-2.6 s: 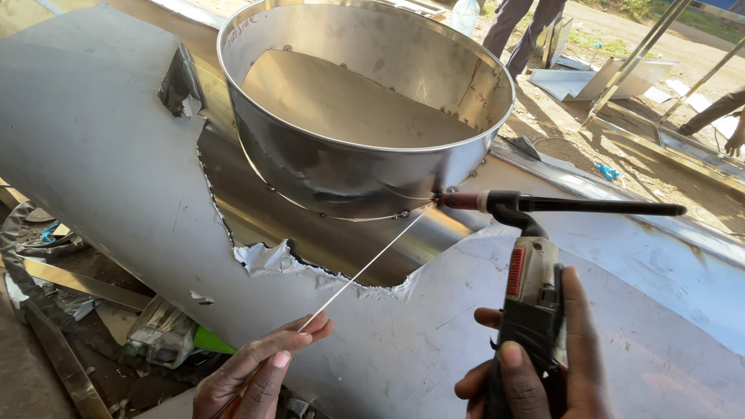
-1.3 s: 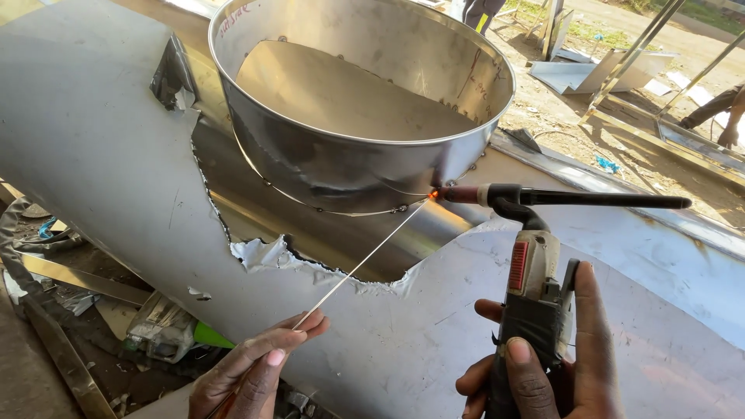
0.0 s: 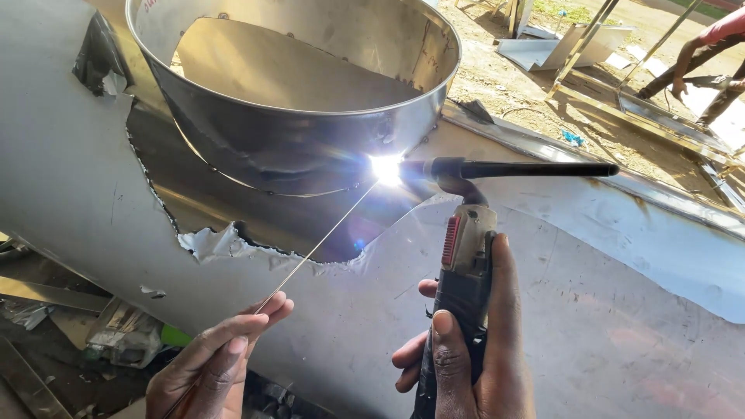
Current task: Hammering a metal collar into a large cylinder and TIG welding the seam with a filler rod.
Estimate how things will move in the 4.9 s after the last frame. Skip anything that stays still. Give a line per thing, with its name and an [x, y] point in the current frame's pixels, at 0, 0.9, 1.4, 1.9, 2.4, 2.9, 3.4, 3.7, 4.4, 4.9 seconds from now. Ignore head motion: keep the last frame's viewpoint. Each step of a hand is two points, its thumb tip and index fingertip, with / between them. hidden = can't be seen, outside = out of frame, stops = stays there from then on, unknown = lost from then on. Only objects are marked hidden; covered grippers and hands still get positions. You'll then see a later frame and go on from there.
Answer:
TIG welding torch: [468, 254] [473, 246] [474, 244] [474, 247] [484, 245] [460, 251] [442, 263] [441, 266] [452, 263] [460, 259]
thin metal filler rod: [303, 262] [297, 263] [299, 261] [297, 265] [301, 265] [280, 268] stops
left hand: [234, 349]/[259, 321] [234, 349]/[259, 323] [238, 345]/[262, 322] [231, 355]/[254, 330] [236, 350]/[261, 323] [208, 350]/[239, 330] [215, 350]/[240, 326] [220, 350]/[248, 327] [211, 362]/[236, 342] [218, 352]/[241, 327]
right hand: [448, 313]/[509, 240] [463, 309]/[525, 231] [459, 305]/[512, 227] [460, 305]/[517, 228] [471, 307]/[536, 229] [449, 316]/[512, 233] [421, 326]/[483, 254] [419, 328]/[482, 258] [435, 324]/[500, 251] [447, 319]/[513, 243]

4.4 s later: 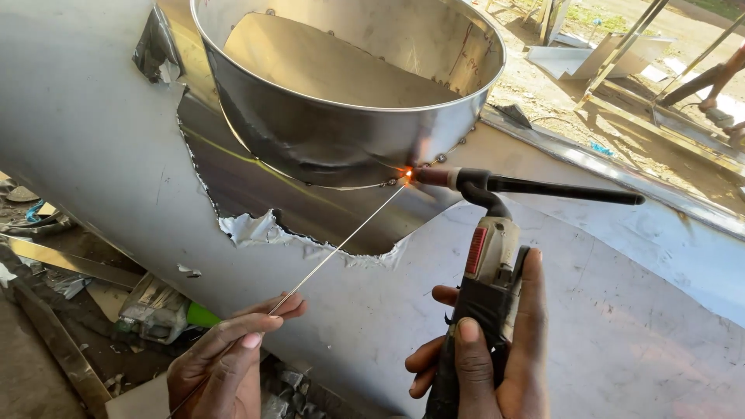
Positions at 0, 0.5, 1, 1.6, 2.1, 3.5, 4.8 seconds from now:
TIG welding torch: [491, 263] [500, 260] [491, 261] [486, 263] [493, 262] [487, 266] [521, 267]
left hand: [251, 341]/[275, 325] [258, 333]/[280, 311] [261, 332]/[283, 310] [259, 335]/[291, 317] [257, 341]/[279, 319] [268, 333]/[295, 313] [240, 338]/[268, 334]
right hand: [474, 321]/[540, 255] [487, 317]/[554, 248] [467, 322]/[535, 251] [462, 324]/[526, 253] [473, 322]/[542, 251] [467, 327]/[527, 257] [516, 338]/[569, 251]

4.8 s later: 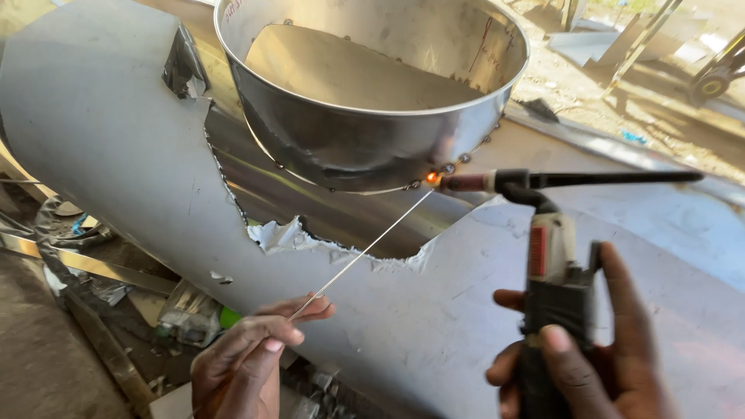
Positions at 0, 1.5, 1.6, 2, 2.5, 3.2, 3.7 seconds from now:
TIG welding torch: [554, 262] outside hidden hidden hidden hidden [331, 289]
thin metal filler rod: [341, 272] hidden hidden hidden outside hidden [259, 214]

